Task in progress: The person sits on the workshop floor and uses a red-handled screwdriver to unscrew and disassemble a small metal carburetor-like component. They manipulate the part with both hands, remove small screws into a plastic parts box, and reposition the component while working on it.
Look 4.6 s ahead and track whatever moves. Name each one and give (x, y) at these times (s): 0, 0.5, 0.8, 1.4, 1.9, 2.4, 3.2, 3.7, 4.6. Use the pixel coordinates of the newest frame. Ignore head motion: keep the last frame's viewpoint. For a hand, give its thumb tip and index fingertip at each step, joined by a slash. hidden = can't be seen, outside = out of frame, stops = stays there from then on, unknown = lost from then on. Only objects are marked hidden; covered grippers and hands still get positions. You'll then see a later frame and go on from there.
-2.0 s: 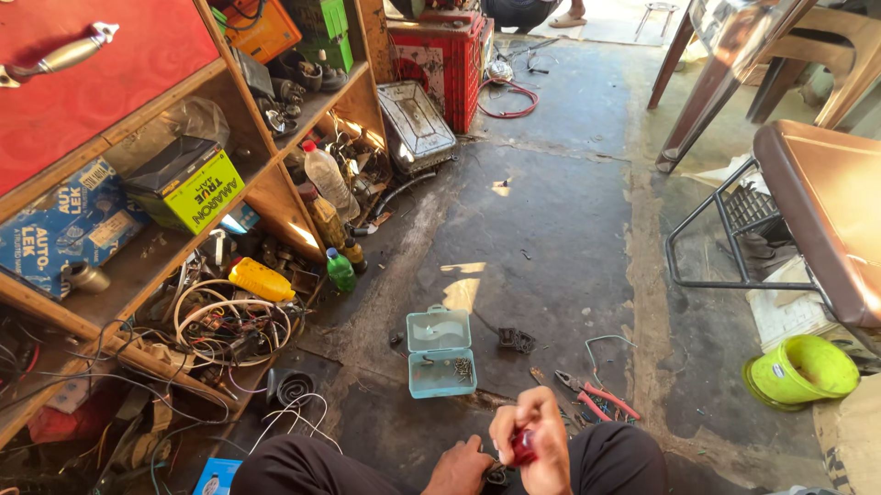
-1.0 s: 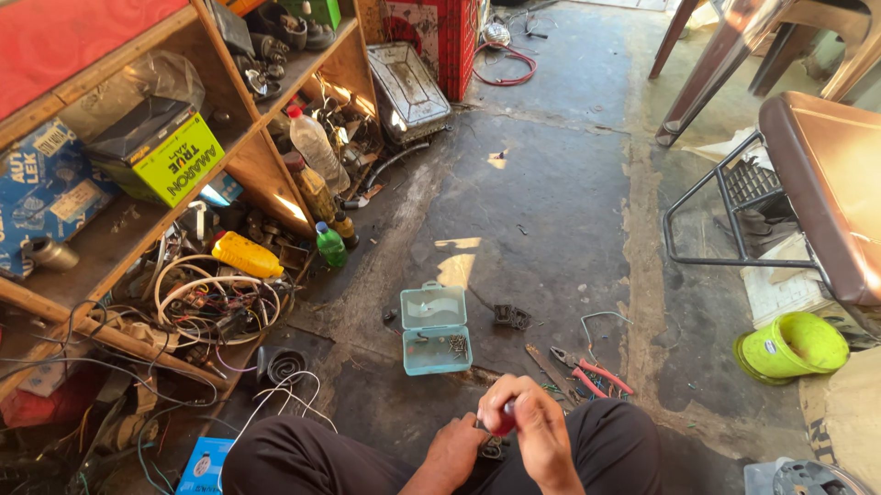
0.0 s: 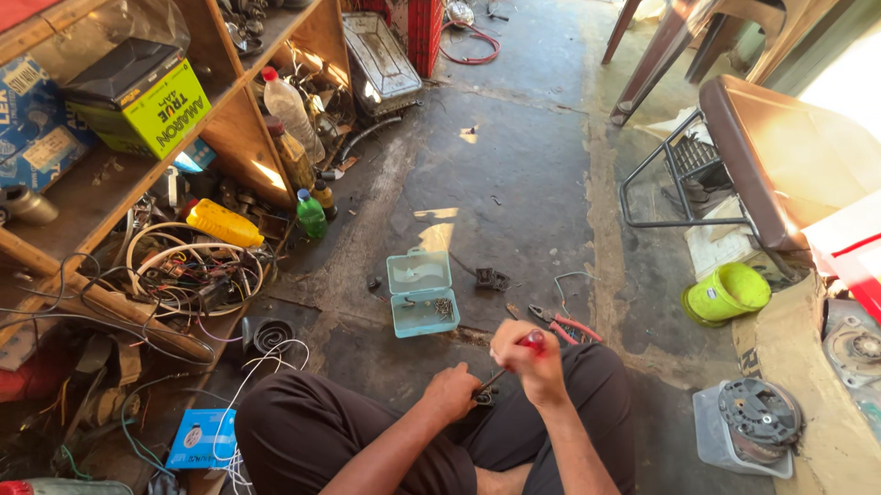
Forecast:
red-handled screwdriver: (520, 352) (515, 359) (523, 362) (525, 352) (542, 359) (597, 359) (579, 355) (567, 356) (561, 355)
small dark metal component: (483, 396) (486, 395) (489, 396) (492, 395) (493, 396) (497, 400) (492, 398) (493, 412) (497, 401)
left hand: (472, 403)/(477, 393) (474, 397)/(477, 390) (477, 391)/(482, 390) (478, 394)/(485, 392) (483, 397)/(490, 393) (492, 392)/(483, 389) (491, 398)/(452, 367) (492, 401)/(496, 376) (498, 390)/(499, 375)
right hand: (510, 348)/(498, 357) (492, 369)/(497, 355) (492, 366)/(498, 361) (501, 369)/(503, 355) (510, 371)/(516, 360) (569, 365)/(580, 359) (558, 355)/(570, 347) (550, 358)/(574, 333) (548, 358)/(571, 327)

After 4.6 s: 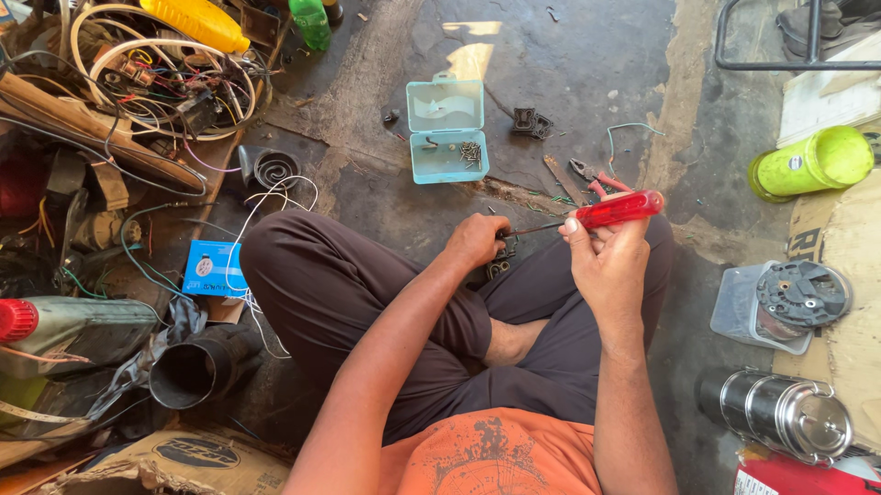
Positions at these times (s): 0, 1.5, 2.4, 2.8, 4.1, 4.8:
red-handled screwdriver: (589, 217) (581, 212) (576, 216) (565, 216) stops
right hand: (573, 219)/(611, 185) (643, 170)/(626, 179) (621, 180)/(600, 200) (581, 195)/(609, 202) (591, 212)/(586, 204) (535, 214)/(548, 198)

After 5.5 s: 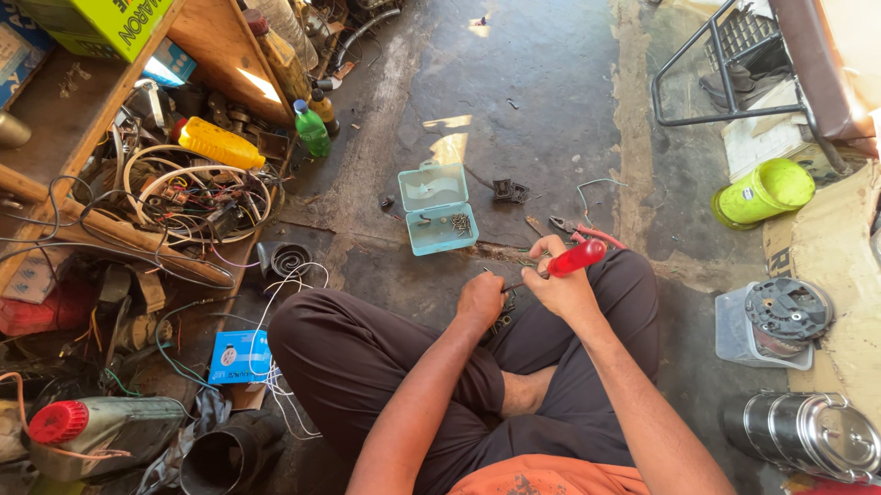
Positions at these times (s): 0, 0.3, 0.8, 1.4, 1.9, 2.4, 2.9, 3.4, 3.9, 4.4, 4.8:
red-handled screwdriver: (559, 265) (556, 264) (559, 255) (562, 257) (613, 247) (577, 261) (572, 261) (564, 270) (549, 273) (541, 278) (545, 266)
left hand: (507, 297)/(499, 292) (507, 296)/(499, 290) (507, 296)/(500, 290) (508, 294)/(500, 288) (500, 265)/(494, 249) (493, 302)/(501, 289) (491, 303)/(501, 290) (491, 302)/(499, 289) (504, 292)/(502, 294) (498, 294)/(498, 293) (498, 295)/(498, 292)
right hand: (524, 273)/(535, 261) (519, 270)/(529, 271) (524, 278)/(526, 274) (527, 267)/(534, 270) (567, 241)/(568, 255) (539, 259)/(540, 273) (536, 259)/(537, 273) (524, 267)/(536, 288) (561, 262)/(572, 228) (562, 252)/(567, 274) (572, 233)/(552, 251)

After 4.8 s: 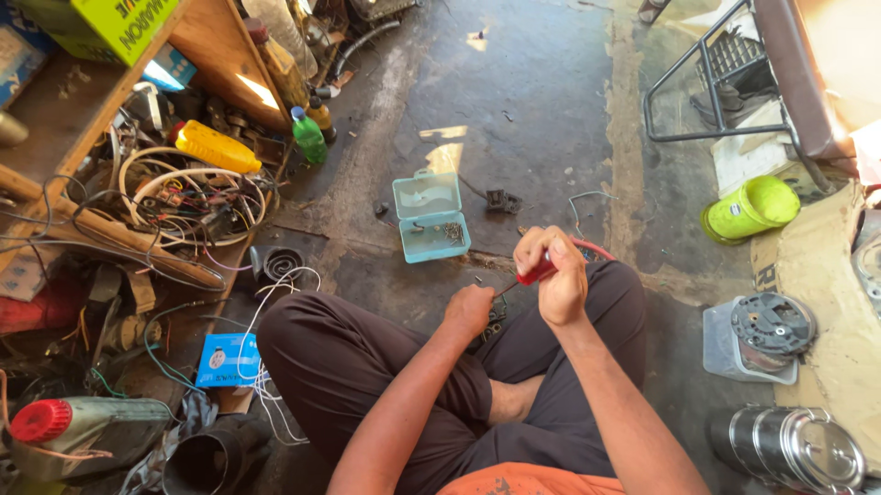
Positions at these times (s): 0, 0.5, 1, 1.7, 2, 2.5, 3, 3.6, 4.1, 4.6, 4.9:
red-handled screwdriver: (530, 275) (548, 282) (535, 277) (525, 282) (540, 281) (541, 285) (541, 286) (542, 272) stops
right hand: (556, 244)/(538, 261) (582, 257)/(553, 278) (562, 235)/(549, 264) (552, 261)/(541, 261) (584, 247)/(562, 276) (583, 258)/(564, 286) (579, 255)/(569, 285) (576, 246)/(563, 251) (581, 242)/(549, 263) (575, 232)/(549, 256) (572, 244)/(560, 241)

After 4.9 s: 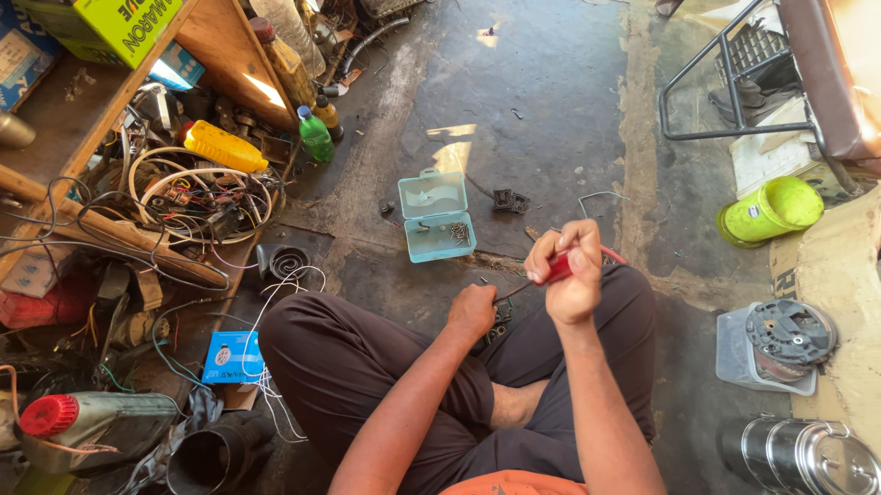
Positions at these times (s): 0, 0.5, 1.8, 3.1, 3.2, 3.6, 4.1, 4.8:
red-handled screwdriver: (545, 274) (548, 274) (539, 279) (540, 273) (542, 273) (546, 279) (549, 273) (579, 258)
right hand: (578, 251)/(565, 247) (588, 246)/(567, 247) (589, 239)/(553, 257) (504, 276)/(512, 276) (512, 278)/(519, 264) (507, 277)/(521, 276) (509, 274)/(522, 277) (541, 264)/(543, 264)

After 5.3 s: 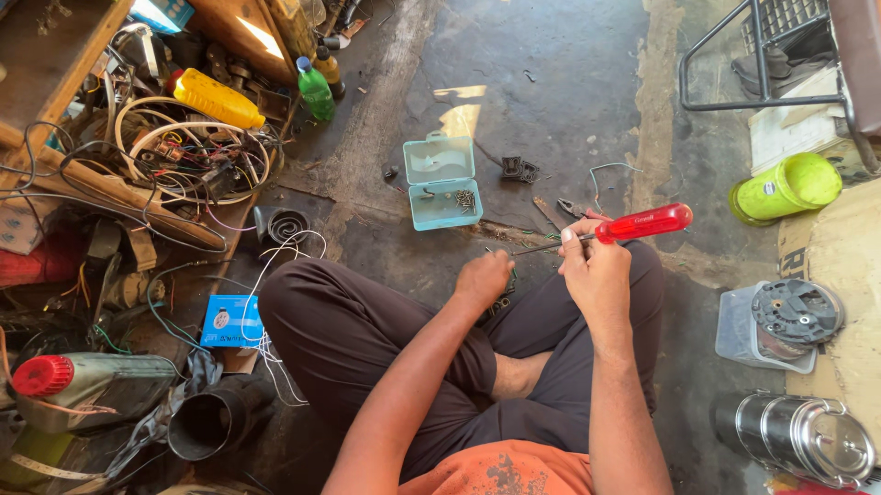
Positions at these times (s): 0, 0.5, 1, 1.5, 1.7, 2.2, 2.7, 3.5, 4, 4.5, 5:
red-handled screwdriver: (608, 232) (581, 244) (573, 249) (572, 248) (566, 249) (562, 249) (553, 257) (565, 256) (554, 256) (544, 244) (539, 250)
left hand: (513, 262)/(499, 260) (479, 282)/(493, 273) (487, 286)/(494, 275) (485, 282)/(491, 272) (485, 280)/(490, 272) (483, 280)/(489, 273) (469, 278)/(486, 275) (485, 281)/(492, 272) (489, 281)/(491, 272) (505, 274)/(498, 276) (497, 277)/(492, 275)
right hand: (567, 231)/(565, 234) (547, 243)/(547, 246) (538, 250)/(538, 256) (538, 247)/(538, 253) (533, 249)/(535, 254) (530, 249)/(529, 254) (522, 261)/(523, 264) (530, 256)/(531, 263) (522, 259)/(521, 261) (533, 264)/(542, 231) (564, 213)/(553, 246)

